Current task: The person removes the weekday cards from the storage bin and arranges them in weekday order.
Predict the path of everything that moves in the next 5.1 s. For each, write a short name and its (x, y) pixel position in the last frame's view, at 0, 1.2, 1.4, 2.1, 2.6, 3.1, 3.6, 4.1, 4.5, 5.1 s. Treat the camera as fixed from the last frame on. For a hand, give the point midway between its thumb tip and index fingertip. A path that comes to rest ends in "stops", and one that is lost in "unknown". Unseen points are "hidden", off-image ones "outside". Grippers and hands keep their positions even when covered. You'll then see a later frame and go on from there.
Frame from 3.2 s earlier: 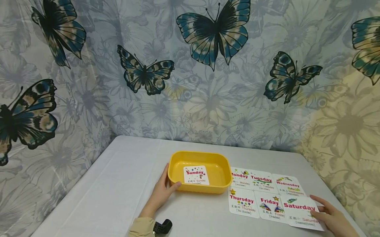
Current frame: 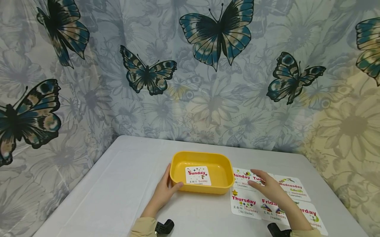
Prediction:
right hand: (254, 176) (210, 168) (207, 167) (204, 172) (206, 173) (207, 174) (207, 175) (207, 171) (209, 169) (211, 164)

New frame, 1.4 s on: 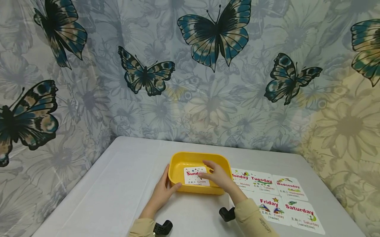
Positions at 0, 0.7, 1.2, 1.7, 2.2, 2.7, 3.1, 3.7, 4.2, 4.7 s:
Sunday flashcard: (196, 176) (196, 176) (196, 176) (196, 176) (196, 176) (196, 174) (196, 172) (198, 170) (210, 169) (223, 178)
right hand: (205, 168) (203, 173) (204, 173) (205, 175) (205, 175) (205, 172) (207, 169) (210, 165) (224, 165) (239, 174)

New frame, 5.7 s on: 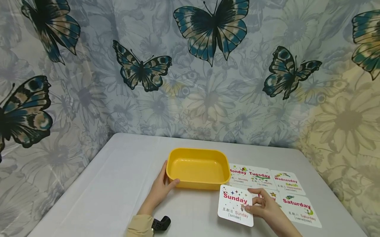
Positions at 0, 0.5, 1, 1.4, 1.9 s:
Sunday flashcard: (236, 205) (241, 221) (244, 227) stops
right hand: (251, 198) (256, 213) (259, 219) (259, 222) (259, 225)

